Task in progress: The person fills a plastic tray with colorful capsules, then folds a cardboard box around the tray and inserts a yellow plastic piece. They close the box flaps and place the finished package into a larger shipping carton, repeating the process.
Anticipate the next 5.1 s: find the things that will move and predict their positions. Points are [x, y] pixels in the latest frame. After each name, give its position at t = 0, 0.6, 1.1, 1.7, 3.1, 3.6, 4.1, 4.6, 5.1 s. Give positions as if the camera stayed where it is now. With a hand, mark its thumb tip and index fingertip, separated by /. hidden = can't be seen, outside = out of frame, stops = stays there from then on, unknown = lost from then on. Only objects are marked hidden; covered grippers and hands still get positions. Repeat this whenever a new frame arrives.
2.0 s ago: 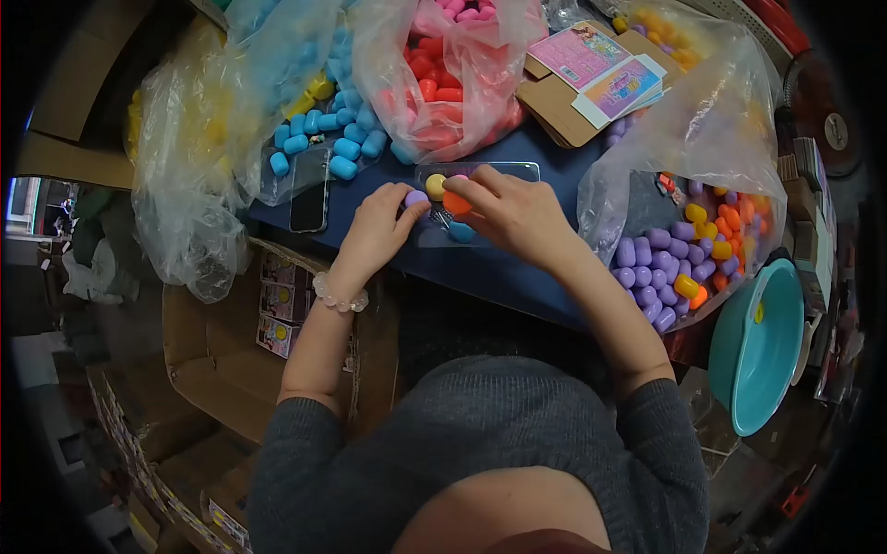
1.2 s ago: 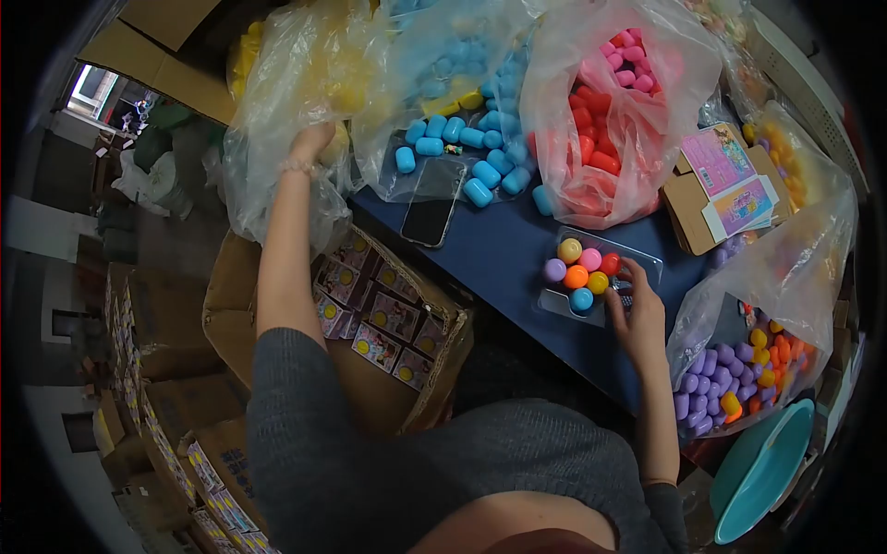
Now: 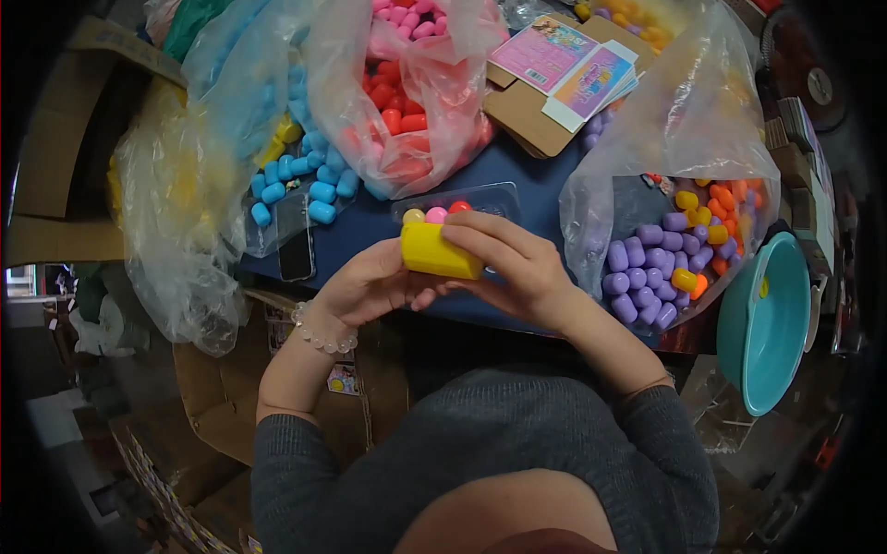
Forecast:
clear plastic tray: [464, 215] [464, 215] [464, 215] [464, 215] [464, 215] [464, 215] [464, 215] [466, 239] [522, 277]
purple capsule: [407, 244] [407, 244] [407, 244] [407, 244] [407, 244] [407, 244] [407, 244] [420, 252] [408, 269]
orange capsule: [430, 239] [430, 239] [430, 239] [430, 239] [430, 239] [430, 239] [430, 239] [443, 251] [429, 263]
amber capsule: [455, 234] [455, 234] [455, 234] [455, 234] [455, 234] [455, 234] [455, 234] [468, 245] [509, 283]
yellow plastic cylinder: [441, 251] [540, 240] [485, 207] [484, 204] [484, 204] [484, 204] [484, 204] [495, 224] [522, 240]
colorful printed toy box: [557, 76] [573, 82] [578, 172] [566, 323] [596, 352] [434, 341] [324, 337] [318, 301] [425, 289]
left hand: [398, 241]/[438, 231] [521, 9]/outside outside [619, 384]/[631, 371] [635, 355]/[631, 342] [315, 347]/[308, 338] [390, 361]/[353, 315] [370, 309]/[361, 282] [513, 315]/[490, 248]
right hand: [461, 279]/[456, 214] [548, 261]/[557, 209] [490, 226]/[481, 192] [605, 412]/[665, 285] [653, 360]/[651, 345] [558, 392]/[547, 374] [424, 375]/[379, 352] [497, 277]/[453, 212] [529, 318]/[509, 244]

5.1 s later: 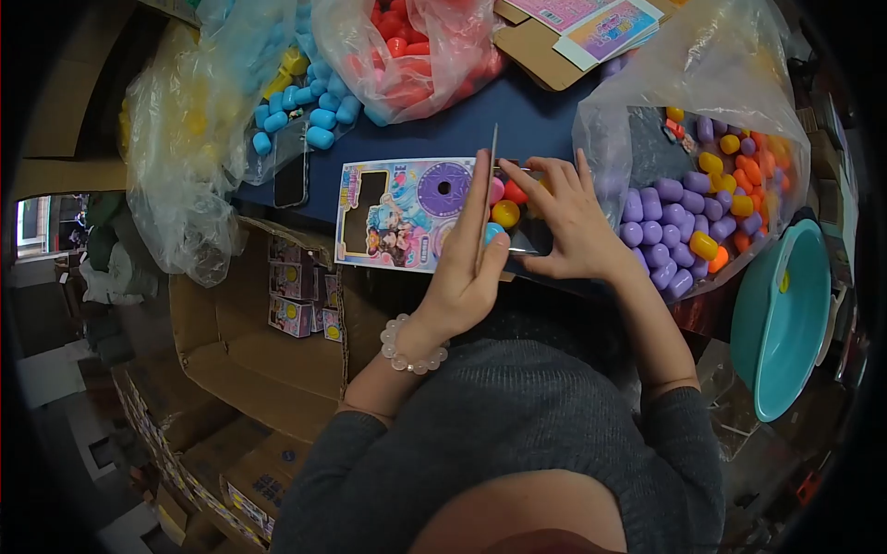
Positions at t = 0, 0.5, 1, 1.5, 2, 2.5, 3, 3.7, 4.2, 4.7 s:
clear plastic tray: [521, 211] [546, 211] hidden hidden hidden hidden hidden hidden hidden hidden
purple capsule: [399, 194] [388, 211] [378, 226] hidden hidden hidden hidden hidden hidden hidden
orange capsule: [421, 188] [408, 202] [396, 214] hidden hidden hidden hidden hidden hidden hidden
yellow plastic cylinder: [525, 171] [552, 192] hidden hidden hidden hidden hidden hidden hidden hidden
colorful printed toy box: [413, 213] [428, 214] [444, 210] [459, 200] [472, 202] [498, 191] [465, 196] [444, 196] [445, 171] [447, 174]
yellow plastic knob: hidden hidden hidden hidden hidden [760, 301] [770, 277] [510, 200] [476, 107] [480, 111]
left hand: [501, 238]/[478, 157] [517, 239]/[488, 176] [547, 303]/[546, 190] [443, 262]/[463, 179] [469, 258]/[478, 172] [477, 250]/[489, 169] [476, 249]/[467, 184] [443, 250]/[450, 181] [425, 207]/[430, 136] [425, 203]/[428, 136]
right hand: [525, 256]/[505, 165] [568, 194]/[584, 165] [543, 178]/[509, 183] [554, 159]/[510, 148] [540, 223]/[538, 194] [781, 309]/[784, 302] [760, 284]/[773, 283] [522, 197]/[525, 183] [482, 100]/[481, 92] [487, 100]/[485, 93]

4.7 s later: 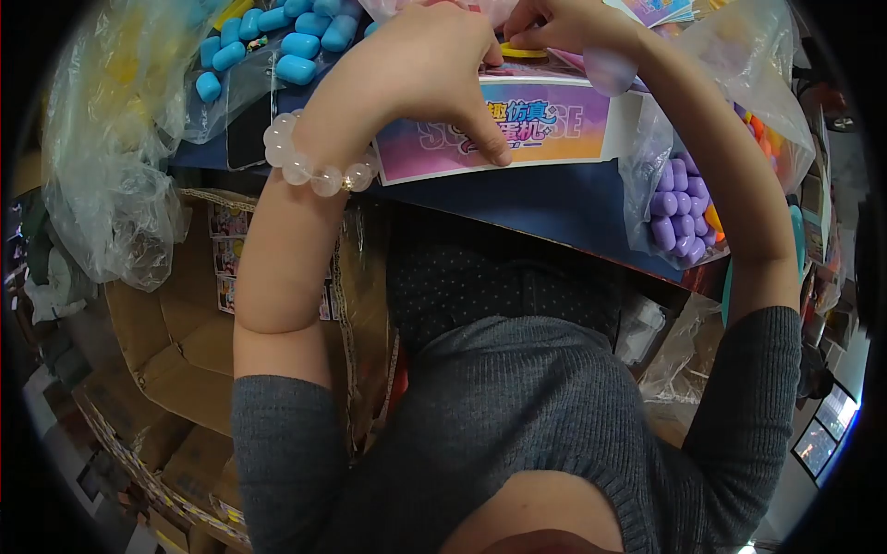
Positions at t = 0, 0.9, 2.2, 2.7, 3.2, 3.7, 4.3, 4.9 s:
colorful printed toy box: [492, 122] [487, 169] [629, 198] [606, 188] [591, 200] [508, 126] [482, 123] [275, 280]
yellow plastic knob: [523, 51] [532, 133] [632, 112] [618, 117] [604, 123] [561, 152] [537, 169] [286, 273]
left hand: [501, 160]/[494, 69] [515, 135]/[509, 99] [579, 246]/[612, 149] [541, 276]/[587, 139] [545, 268]/[601, 173] [486, 183]/[427, 99] [492, 187]/[397, 115] [257, 285]/[263, 279]
right hand: [533, 40]/[526, 32] [535, 139]/[539, 124] [667, 152]/[644, 97] [664, 248]/[627, 159] [631, 226]/[618, 213] [558, 183]/[555, 129] [535, 182]/[545, 139] [448, 234]/[432, 218]

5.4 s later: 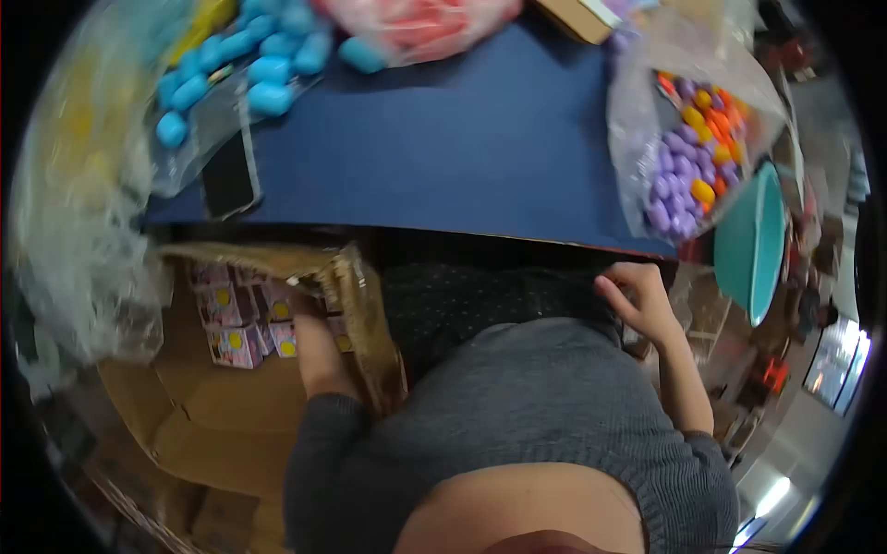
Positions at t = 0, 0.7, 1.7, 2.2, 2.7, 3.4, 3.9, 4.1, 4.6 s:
clear plastic tray: hidden [633, 308] [682, 331] [685, 236] [496, 159] stops
blue capsule: hidden hidden hidden hidden [180, 65] hidden [129, 92] [309, 134] [404, 111]
left hand: [300, 244]/[302, 235] [651, 293]/[662, 288] [664, 290]/[674, 287] [688, 267]/[663, 181] [203, 74]/[186, 59] unknown
right hand: [599, 284]/[603, 288] [625, 304]/[620, 308] [677, 348]/[669, 348] [715, 326]/[707, 323] [609, 295]/[582, 287] outside outside outside [454, 136]/[442, 99]

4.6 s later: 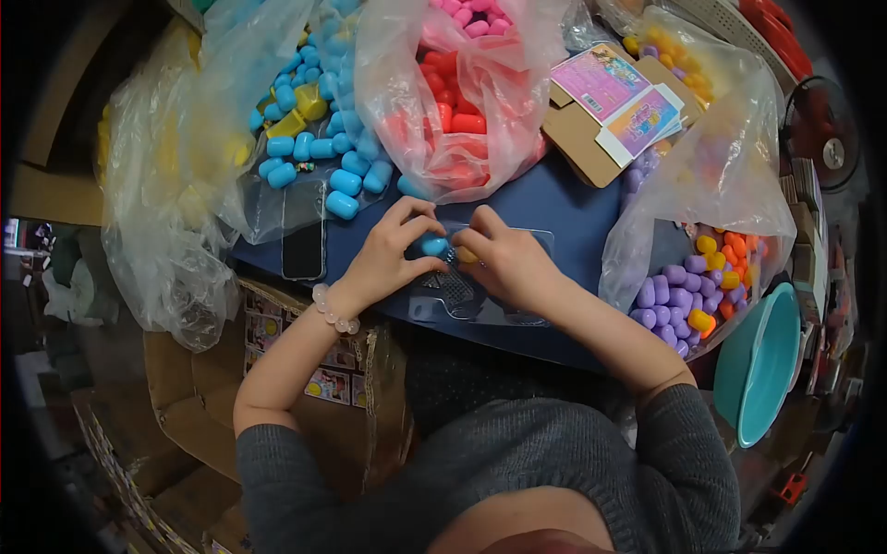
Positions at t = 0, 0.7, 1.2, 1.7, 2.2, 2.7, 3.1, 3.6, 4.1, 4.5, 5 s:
clear plastic tray: [485, 277] [485, 277] [485, 277] [485, 277] [517, 272] [527, 275] stops
blue capsule: [434, 245] [484, 249] stops
pale yellow capsule: [467, 253] [510, 255] stops
red capsule: hidden hidden [447, 62] [510, 296] stops
orange capsule: hidden hidden hidden hidden hidden hidden hidden hidden [576, 231] [460, 269] [467, 276]
amber capsule: hidden hidden hidden hidden hidden hidden hidden [754, 266] [655, 284] [491, 275] [495, 276]
purple capsule: hidden hidden hidden hidden hidden hidden hidden [750, 284] [666, 295] [602, 288] [519, 278]
left hand: [440, 265]/[438, 232] [458, 60]/[464, 47] [462, 63]/[453, 39] [514, 311]/[528, 281] [510, 296]/[505, 277] [678, 208]/[685, 207] [688, 144]/[692, 134] [747, 227]/[756, 212] [589, 255]/[593, 209] [469, 286]/[465, 253] [481, 293]/[475, 261]
right hand: [465, 269]/[458, 243] [506, 45]/[503, 36] [468, 29]/[463, 17] [542, 264]/[540, 241] [716, 234]/[718, 231] [722, 206]/[724, 192] [697, 139]/[704, 125] [758, 280]/[764, 265] [668, 307]/[679, 276] [506, 298]/[504, 264] [512, 292]/[513, 268]

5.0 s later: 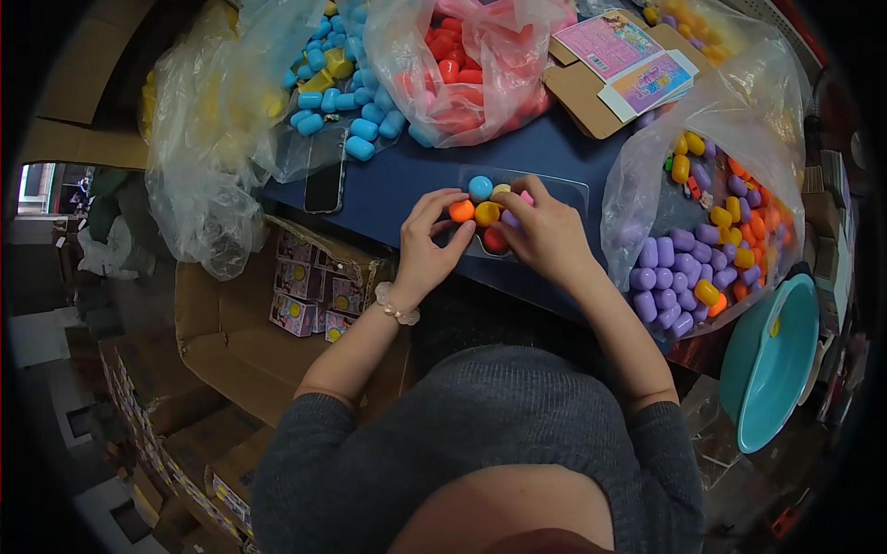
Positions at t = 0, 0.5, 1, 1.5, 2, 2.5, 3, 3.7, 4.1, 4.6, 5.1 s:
yellow plastic cylinder: hidden hidden hidden [473, 206] [566, 203] [556, 199] stops
colorful printed toy box: [618, 69] [618, 69] [618, 69] [618, 69] [622, 73] [673, 31] [699, 278] [647, 333] [638, 329] [559, 267] [339, 245]
left hand: [471, 226]/[466, 195] [237, 156]/[237, 150] [264, 118]/[251, 111] [419, 185]/[467, 187] [663, 18]/[667, 10] outside [737, 391]/[767, 356] [716, 316]/[727, 287] [707, 318]/[700, 307] [528, 232]/[510, 242] [413, 306]/[390, 239]
right hand: [498, 225]/[499, 202] [579, 253]/[581, 239] [578, 265]/[579, 255] [487, 255]/[498, 196] [565, 219]/[575, 180] [667, 192]/[718, 144] [722, 378]/[811, 321] [725, 344]/[733, 319] [716, 343]/[713, 332] [622, 393]/[633, 336] [422, 304]/[400, 289]

